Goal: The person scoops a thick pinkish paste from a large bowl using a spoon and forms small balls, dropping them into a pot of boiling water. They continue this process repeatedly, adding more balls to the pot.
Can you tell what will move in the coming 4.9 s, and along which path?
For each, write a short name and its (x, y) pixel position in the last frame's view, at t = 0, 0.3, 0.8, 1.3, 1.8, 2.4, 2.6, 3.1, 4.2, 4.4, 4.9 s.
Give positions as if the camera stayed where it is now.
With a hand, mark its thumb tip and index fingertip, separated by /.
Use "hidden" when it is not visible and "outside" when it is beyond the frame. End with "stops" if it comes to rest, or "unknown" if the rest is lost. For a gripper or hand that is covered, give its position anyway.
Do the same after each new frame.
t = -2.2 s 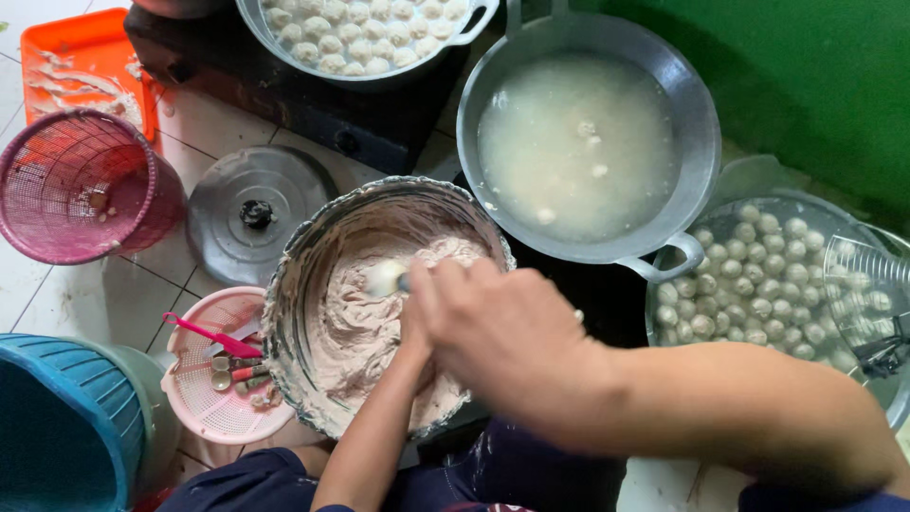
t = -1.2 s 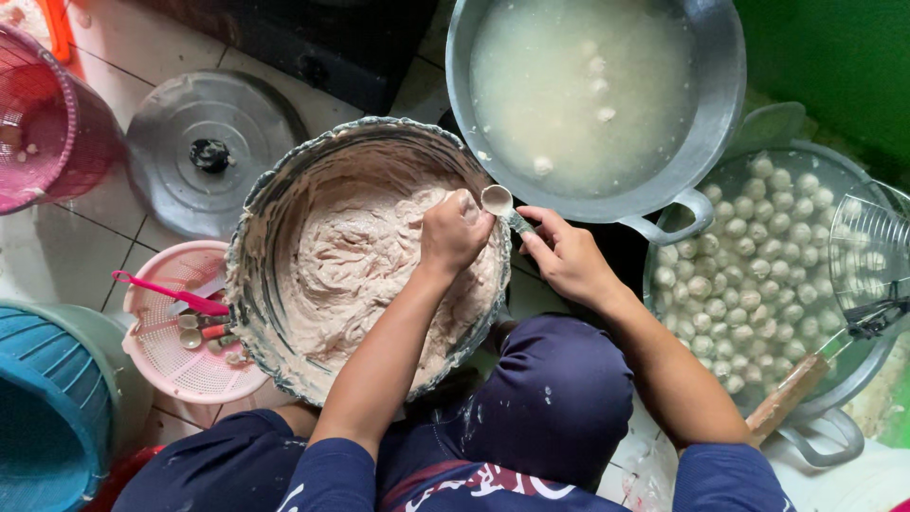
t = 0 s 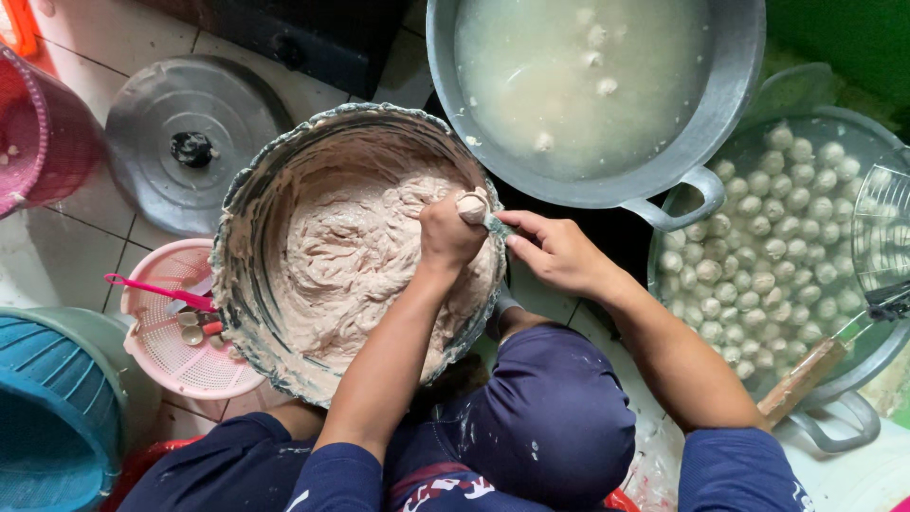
small measuring spoon with teal handle: (483, 216) (532, 158) (483, 209) (547, 153) (473, 218) (547, 127) (528, 160) (489, 206) (553, 150) (513, 186) (526, 168)
left hand: (491, 210)/(472, 206) (481, 210)/(453, 211) (483, 205)/(469, 203) (484, 208)/(462, 218) (475, 210)/(466, 207) (444, 176)/(436, 187) (469, 185)/(458, 193) (474, 216)/(447, 200) (492, 195)/(473, 210) (502, 189)/(480, 194) (488, 205)/(458, 207)
right hand: (512, 238)/(496, 215) (550, 190)/(544, 160) (511, 236)/(496, 213) (562, 173)/(560, 140) (501, 239)/(484, 217) (568, 155)/(570, 136) (547, 185)/(548, 171) (518, 224)/(506, 212) (569, 179)/(567, 161) (541, 212)/(527, 191) (545, 193)/(534, 175)

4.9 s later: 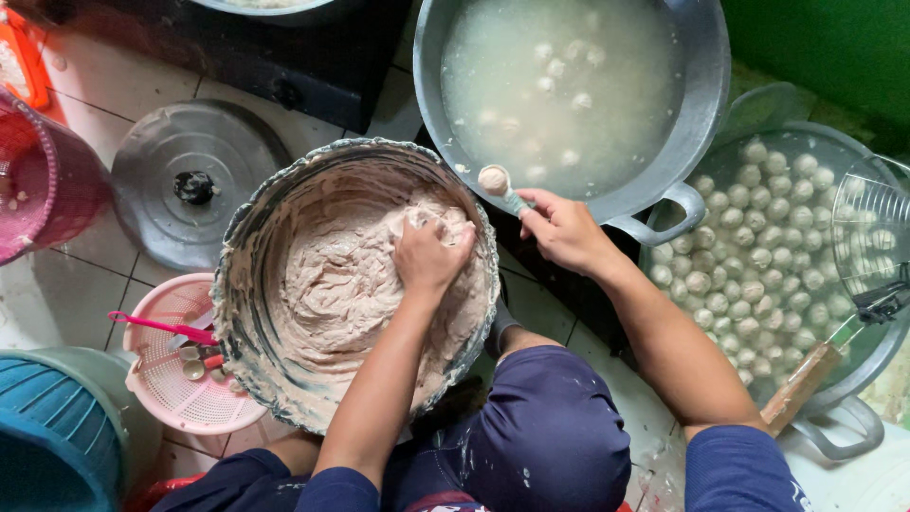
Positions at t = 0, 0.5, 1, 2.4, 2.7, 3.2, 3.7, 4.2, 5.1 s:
small measuring spoon with teal handle: (505, 191) (479, 222) (515, 176) (507, 186) (480, 216) (509, 191) (466, 222) (522, 170) (474, 216)
left hand: (471, 227)/(443, 231) (478, 216)/(460, 223) (474, 221)/(451, 230) (467, 225)/(453, 239) (467, 215)/(454, 215) (463, 235)/(441, 244) (467, 225)/(452, 222) (428, 234)/(391, 216) (464, 216)/(448, 218)
right hand: (523, 213)/(513, 196) (502, 246)/(488, 222) (535, 197)/(531, 168) (520, 210)/(524, 194) (502, 241)/(496, 221) (524, 214)/(521, 197) (494, 251)/(482, 228) (531, 194)/(534, 166) (501, 239)/(490, 215)

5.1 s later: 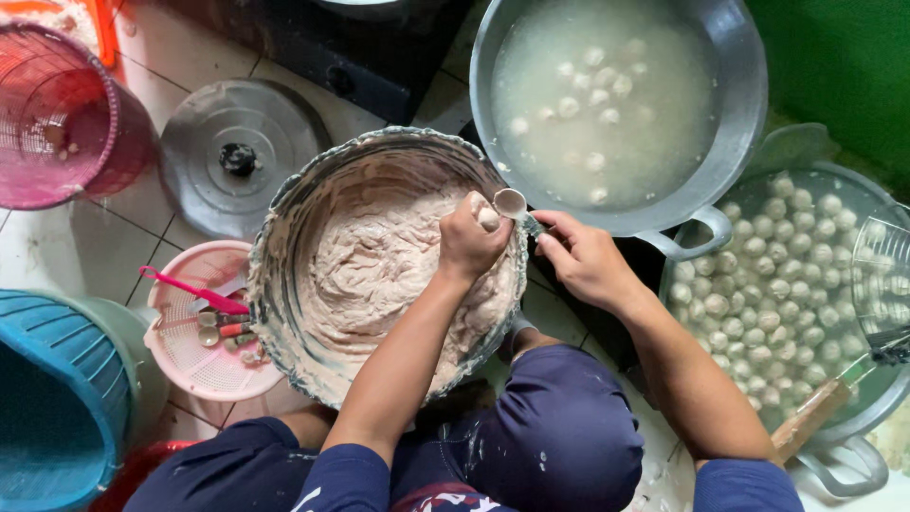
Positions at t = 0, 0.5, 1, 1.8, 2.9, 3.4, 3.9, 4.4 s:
small measuring spoon with teal handle: (519, 212) (557, 191) (523, 219) (573, 149) (497, 237) (585, 163) (508, 233) (583, 172)
left hand: (507, 212)/(490, 212) (500, 231)/(474, 226) (506, 221)/(489, 216) (478, 248)/(442, 233) (495, 234)/(483, 225) (496, 225)/(479, 222) (506, 230)/(485, 217) (489, 225)/(475, 225)
right hand: (543, 237)/(534, 213) (572, 218)/(565, 199) (548, 246)/(536, 224) (589, 177)/(594, 160) (522, 256)/(512, 242) (597, 191)/(598, 172) (531, 251)/(517, 238) (594, 196)/(595, 173)

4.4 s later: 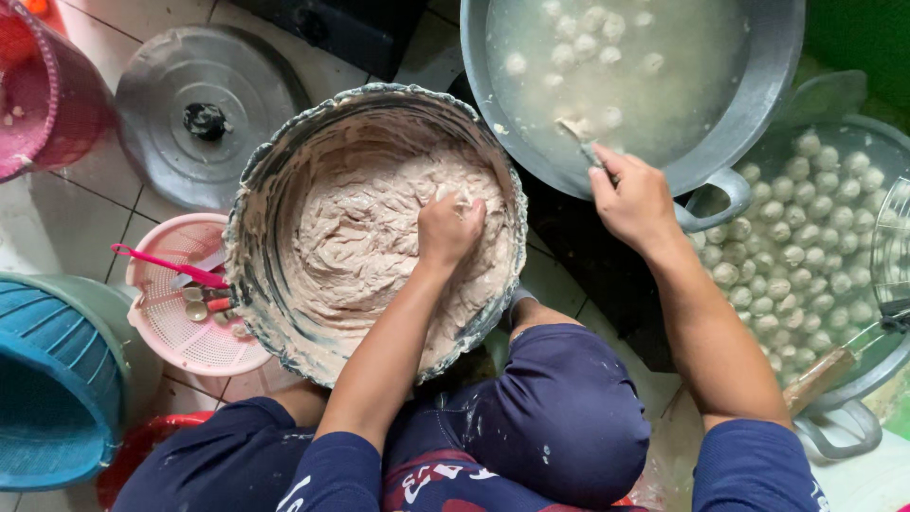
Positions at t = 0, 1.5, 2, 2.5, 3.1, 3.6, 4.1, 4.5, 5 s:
small measuring spoon with teal handle: (580, 141) (510, 163) (494, 189) (550, 135) (476, 208) (592, 129) (507, 176) (512, 173) (505, 180)
left hand: (482, 201)/(467, 201) (475, 185)/(461, 185) (483, 199)/(458, 189) (479, 212)/(456, 208) (478, 200)/(463, 192) (440, 187)/(406, 170) (489, 180)/(472, 177) (494, 194)/(469, 183) (491, 186)/(474, 185)
right hand: (592, 168)/(594, 142) (538, 191)/(540, 176) (522, 211)/(510, 202) (562, 164)/(568, 138) (499, 227)/(491, 211) (595, 160)/(603, 127) (532, 202)/(521, 174) (534, 200)/(519, 179) (533, 208)/(523, 181)

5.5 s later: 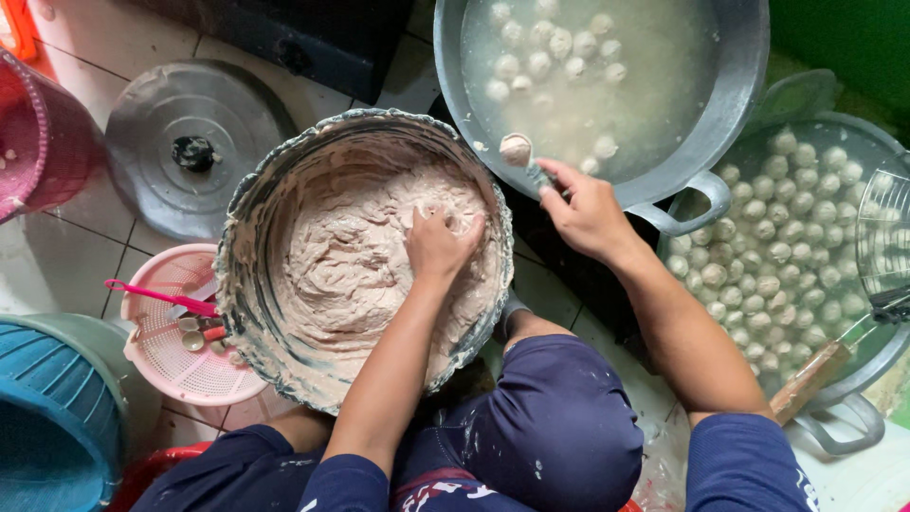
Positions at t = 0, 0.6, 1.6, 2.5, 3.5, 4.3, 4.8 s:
small measuring spoon with teal handle: (528, 161) (468, 221) (477, 188) (479, 186) (475, 209) (472, 212) (511, 120)
left hand: (480, 216)/(449, 219) (473, 214)/(461, 210) (462, 189)/(445, 197) (471, 193)/(452, 190) (476, 202)/(463, 201) (469, 209)/(461, 203) (463, 214)/(436, 186)
right hand: (543, 189)/(539, 159) (492, 242)/(476, 220) (506, 215)/(498, 189) (511, 210)/(501, 184) (503, 233)/(488, 209) (498, 234)/(483, 209) (524, 148)/(520, 120)

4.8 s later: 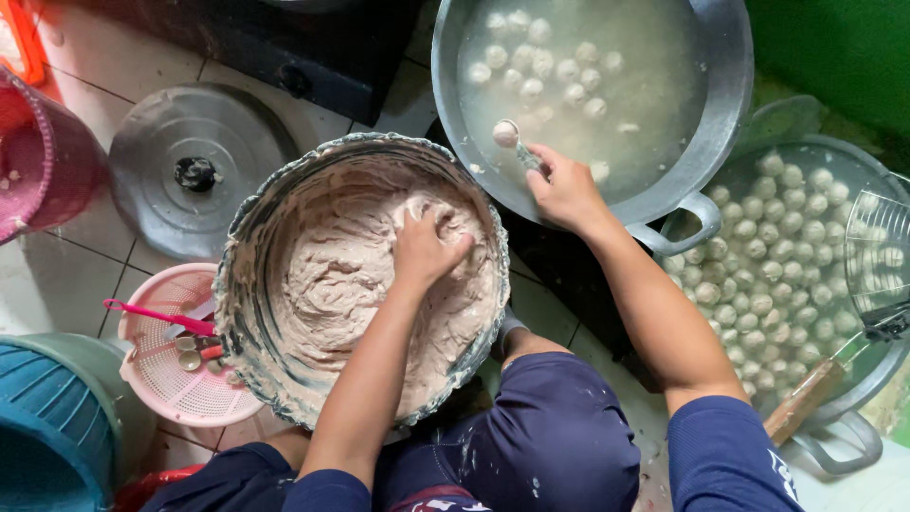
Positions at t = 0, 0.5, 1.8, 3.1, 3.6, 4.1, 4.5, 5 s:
small measuring spoon with teal handle: (516, 145) (488, 204) (502, 213) (507, 218) (499, 230) (495, 230) (529, 153) (496, 217)
left hand: (467, 234)/(441, 207) (474, 212)/(457, 212) (453, 232)/(434, 228) (488, 231)/(463, 221) (490, 225)/(474, 216) (445, 247)/(418, 243) (463, 244)/(436, 232) (484, 221)/(470, 214)
right hand: (528, 173)/(525, 146) (519, 230)/(513, 216) (524, 239)/(513, 218) (527, 242)/(517, 221) (530, 253)/(522, 227) (520, 249)/(503, 235) (550, 181)/(552, 161) (524, 245)/(519, 226)

